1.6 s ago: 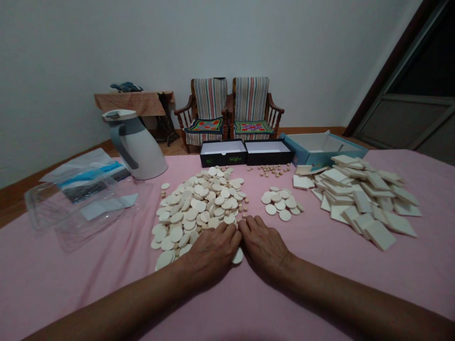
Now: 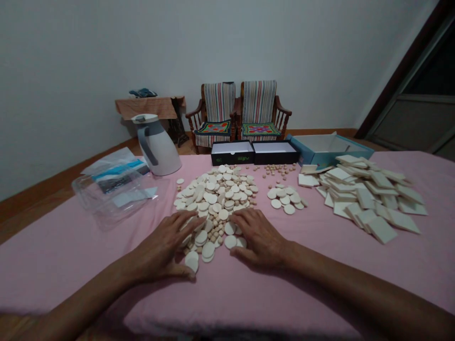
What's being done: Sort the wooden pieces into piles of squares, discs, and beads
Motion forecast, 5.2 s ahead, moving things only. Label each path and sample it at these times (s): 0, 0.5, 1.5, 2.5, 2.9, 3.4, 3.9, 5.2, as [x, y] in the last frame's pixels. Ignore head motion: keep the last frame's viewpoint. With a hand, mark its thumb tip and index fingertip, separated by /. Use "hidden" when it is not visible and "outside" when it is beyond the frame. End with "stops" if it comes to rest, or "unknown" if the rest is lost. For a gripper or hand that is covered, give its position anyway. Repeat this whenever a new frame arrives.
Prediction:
heap of wooden discs and beads: [215, 208] [214, 203] [217, 201] [213, 194] stops
left hand: [195, 275]/[206, 220] [208, 243]/[214, 218] [220, 191]/[223, 186] [243, 220]/[246, 203] [231, 201]/[233, 189] [232, 205]/[232, 192] stops
right hand: [234, 251]/[228, 222] [215, 243]/[213, 224] [231, 186]/[226, 186] [244, 227]/[243, 197] [233, 209]/[232, 187] [271, 184]/[268, 187] [279, 179]/[276, 179] [260, 187]/[254, 186]

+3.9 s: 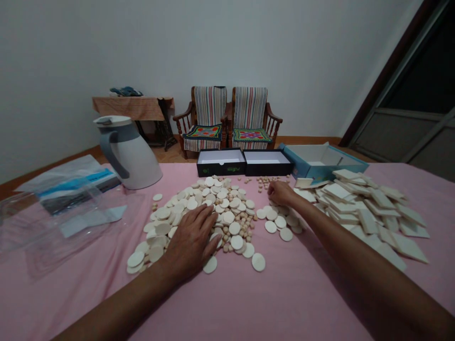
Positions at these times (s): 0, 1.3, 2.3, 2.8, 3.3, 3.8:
pale wooden disc: hidden hidden [261, 211] [250, 214] [289, 200] hidden
right hand: [274, 195]/[271, 194] [253, 206]/[246, 203] [265, 215]/[257, 208] [253, 219]/[253, 223] [291, 199]/[284, 200] [278, 218]/[271, 217]

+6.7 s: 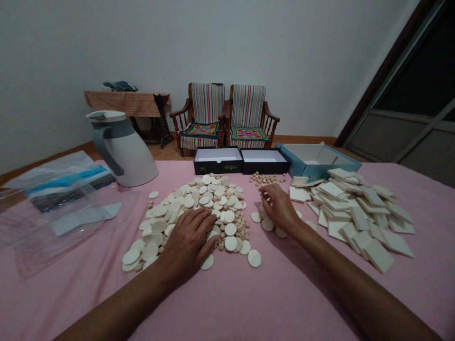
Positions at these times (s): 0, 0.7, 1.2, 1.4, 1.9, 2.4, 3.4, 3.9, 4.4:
small wooden bead: hidden [251, 217] [261, 193] [264, 187] hidden hidden hidden hidden hidden
small wooden bead: hidden hidden hidden hidden [246, 217] [264, 187] hidden hidden hidden
right hand: [265, 200]/[257, 194] [259, 216]/[253, 217] [264, 196]/[260, 196] [268, 191]/[263, 189] [252, 220]/[247, 222] [269, 192]/[262, 190] [254, 214]/[248, 214] [253, 218]/[248, 216] [247, 215]/[239, 215]

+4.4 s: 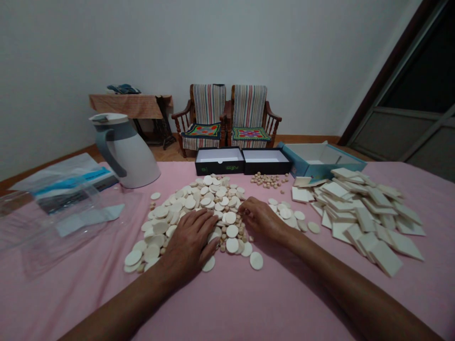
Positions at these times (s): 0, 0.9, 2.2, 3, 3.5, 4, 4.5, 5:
small wooden bead: hidden hidden [236, 221] [257, 191] hidden hidden hidden hidden
small wooden bead: hidden hidden hidden hidden [234, 229] [266, 195] hidden hidden
small wooden bead: hidden hidden hidden hidden hidden hidden [233, 178] [244, 173]
left hand: [217, 237]/[220, 219] [216, 237]/[220, 219] [216, 237]/[220, 219] [217, 237]/[221, 219] [207, 225]/[212, 214] [210, 229]/[212, 213] stops
right hand: [249, 216]/[241, 216] [253, 209]/[249, 211] [242, 224]/[236, 221] [261, 200]/[254, 193] [243, 235]/[236, 234] [268, 201]/[265, 198] [239, 184]/[232, 181] [246, 180]/[241, 178]

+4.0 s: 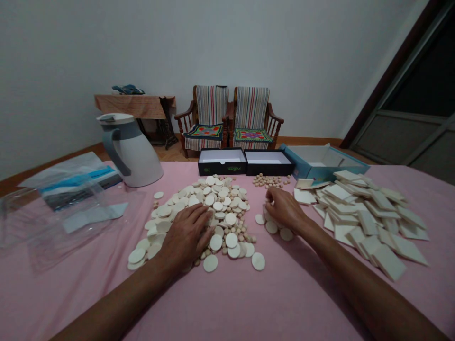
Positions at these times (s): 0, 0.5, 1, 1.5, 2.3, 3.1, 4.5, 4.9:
small wooden bead: hidden [235, 179] [246, 174] hidden hidden hidden hidden hidden
pale wooden disc: hidden hidden hidden [243, 196] [284, 196] hidden hidden hidden
right hand: [270, 202]/[267, 199] [241, 185]/[234, 182] [248, 180]/[243, 179] [246, 200]/[243, 197] [284, 199]/[283, 202] [271, 194]/[262, 195] [251, 219]/[243, 215] [251, 218]/[248, 221]

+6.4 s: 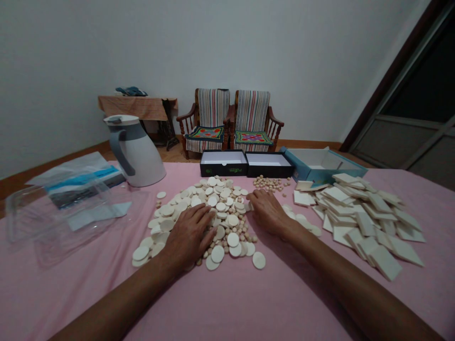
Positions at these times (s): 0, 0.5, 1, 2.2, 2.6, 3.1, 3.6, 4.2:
pale wooden disc: [249, 205] [280, 206] hidden hidden hidden hidden hidden hidden
small wooden bead: hidden hidden hidden [254, 236] [260, 233] [276, 192] hidden hidden
small wooden bead: hidden hidden hidden hidden hidden hidden [250, 229] [269, 201]
left hand: [214, 228]/[217, 214] [215, 228]/[218, 213] [215, 227]/[217, 213] [238, 252]/[245, 240] [236, 250]/[244, 239] [234, 248]/[242, 243] [229, 247]/[238, 238] [219, 231]/[224, 222]
right hand: [256, 208]/[249, 203] [280, 211]/[272, 203] [247, 209]/[245, 204] [258, 240]/[254, 243] [265, 238]/[260, 239] [279, 195]/[275, 196] [257, 239]/[252, 237] [276, 209]/[269, 206]

